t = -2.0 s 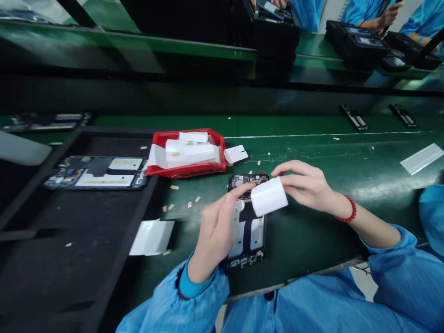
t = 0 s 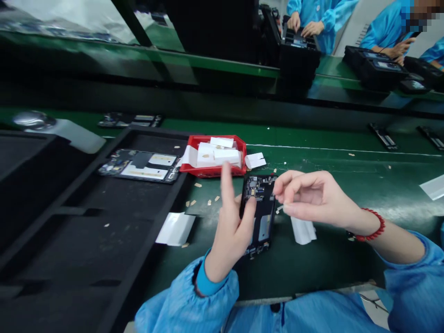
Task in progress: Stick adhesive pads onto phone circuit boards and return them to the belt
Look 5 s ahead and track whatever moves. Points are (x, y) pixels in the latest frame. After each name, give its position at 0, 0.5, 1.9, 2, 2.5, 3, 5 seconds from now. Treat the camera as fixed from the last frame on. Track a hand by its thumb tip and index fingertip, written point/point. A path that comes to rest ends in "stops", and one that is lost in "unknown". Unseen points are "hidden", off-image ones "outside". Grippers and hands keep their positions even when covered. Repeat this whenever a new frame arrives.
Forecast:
black phone chassis with circuit board: (259, 213) (276, 206) (271, 202) (267, 203) (257, 202) (250, 204) (323, 122)
black phone chassis with circuit board: (130, 120) (130, 120) (130, 120) (130, 120) (130, 120) (130, 120) (231, 103)
right hand: (280, 214)/(285, 213) (248, 206)/(254, 207) (241, 207)/(244, 210) (244, 203)/(245, 204) (240, 212)/(237, 216) (240, 215)/(240, 219) (231, 114)/(233, 101)

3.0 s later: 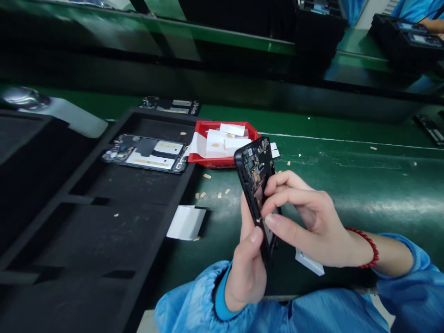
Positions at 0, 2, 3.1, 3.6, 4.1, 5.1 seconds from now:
black phone chassis with circuit board: (259, 196) (357, 114) stops
black phone chassis with circuit board: (170, 105) (239, 84) (261, 178) (262, 183) (268, 205) (251, 204)
right hand: (263, 222)/(263, 227) (241, 97)/(244, 81) (250, 185)/(239, 188) (251, 181)/(251, 188) (212, 129)/(218, 132) (243, 187)/(247, 192)

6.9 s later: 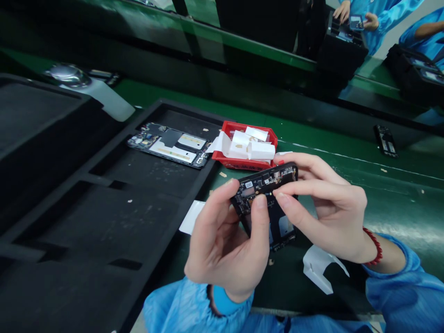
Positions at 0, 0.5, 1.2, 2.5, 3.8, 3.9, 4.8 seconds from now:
black phone chassis with circuit board: (271, 208) (268, 208) (267, 208) (293, 198) (299, 224) (299, 225) (296, 211)
left hand: (258, 195)/(232, 177) (256, 194)/(230, 175) (256, 194)/(233, 174) (279, 200)/(248, 158) (290, 199)/(274, 165) (290, 198)/(276, 165) (281, 210)/(272, 178)
right hand: (278, 194)/(275, 206) (273, 193)/(269, 200) (270, 192)/(272, 191) (309, 185)/(312, 181) (300, 186)/(292, 181) (301, 187)/(292, 182) (297, 190)/(300, 193)

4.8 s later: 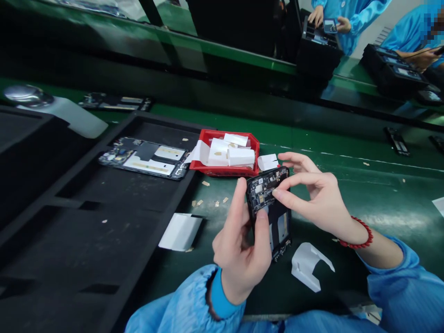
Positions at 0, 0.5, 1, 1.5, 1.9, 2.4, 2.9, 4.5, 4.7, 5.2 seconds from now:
black phone chassis with circuit board: (273, 215) (268, 214) (267, 215) (268, 216) (265, 216) (266, 216) (268, 216) (322, 123) stops
black phone chassis with circuit board: (117, 103) (117, 103) (117, 103) (117, 103) (117, 103) (117, 103) (117, 103) (117, 103) (84, 79) hidden
left hand: (261, 214)/(241, 185) (256, 213)/(238, 186) (260, 206)/(238, 188) (261, 203)/(239, 191) (257, 200)/(235, 186) (255, 199)/(232, 186) (255, 200)/(233, 186) (227, 210)/(243, 186) (222, 203)/(240, 185) (220, 183)/(211, 165)
right hand: (273, 193)/(276, 196) (273, 198)/(276, 209) (269, 203)/(271, 213) (270, 203)/(270, 214) (271, 203)/(264, 211) (267, 203)/(269, 203) (265, 203)/(271, 205) (258, 108)/(261, 100) (191, 114)/(192, 105) (250, 139)/(251, 108)

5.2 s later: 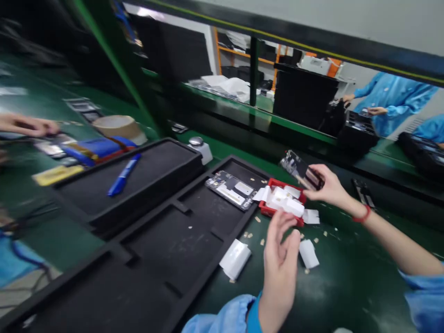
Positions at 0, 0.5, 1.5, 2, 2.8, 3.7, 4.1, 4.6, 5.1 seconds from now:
black phone chassis with circuit board: (302, 171) (381, 297) (356, 272) (357, 281) (341, 291) (325, 264) (322, 263) (318, 261) (318, 261)
left hand: (292, 229)/(281, 210) (313, 247)/(294, 225) (308, 254)/(316, 255) (304, 249)/(312, 250) (308, 241)/(304, 217) (305, 251)/(301, 229) (305, 251)/(300, 230) (304, 254)/(295, 234) (305, 252)/(295, 233)
right hand: (302, 193)/(307, 170) (320, 246)/(324, 247) (317, 247)/(318, 250) (333, 261)/(336, 267) (285, 183)/(288, 188) (320, 252)/(324, 262) (321, 252)/(325, 263) (318, 253)/(324, 266) (318, 253)/(323, 269)

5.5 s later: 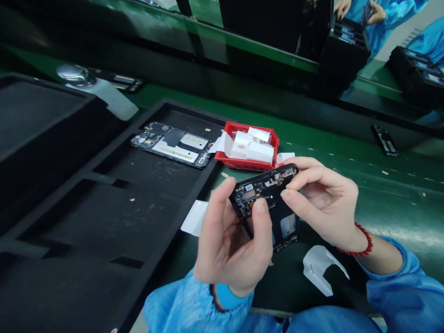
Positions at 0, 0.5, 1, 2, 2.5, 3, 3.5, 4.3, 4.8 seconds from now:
black phone chassis with circuit board: (270, 208) (270, 208) (271, 208) (272, 203) (271, 204) (273, 206) (279, 214) (272, 192) (284, 203)
curled white backing sheet: (319, 266) (319, 266) (319, 266) (319, 266) (319, 266) (319, 266) (319, 266) (322, 265) (329, 234)
left hand: (259, 194)/(235, 174) (257, 197)/(231, 173) (255, 202)/(227, 180) (267, 200)/(236, 174) (263, 195)/(235, 172) (264, 194)/(239, 171) (262, 189)/(243, 162) (271, 181)/(270, 173) (289, 195)/(294, 192)
right hand: (279, 195)/(288, 198) (274, 200)/(271, 206) (271, 210)/(276, 215) (277, 196)/(276, 209) (282, 197)/(273, 208) (273, 195)/(283, 197) (278, 187)/(290, 190) (333, 262)/(318, 262) (344, 225)/(333, 230)

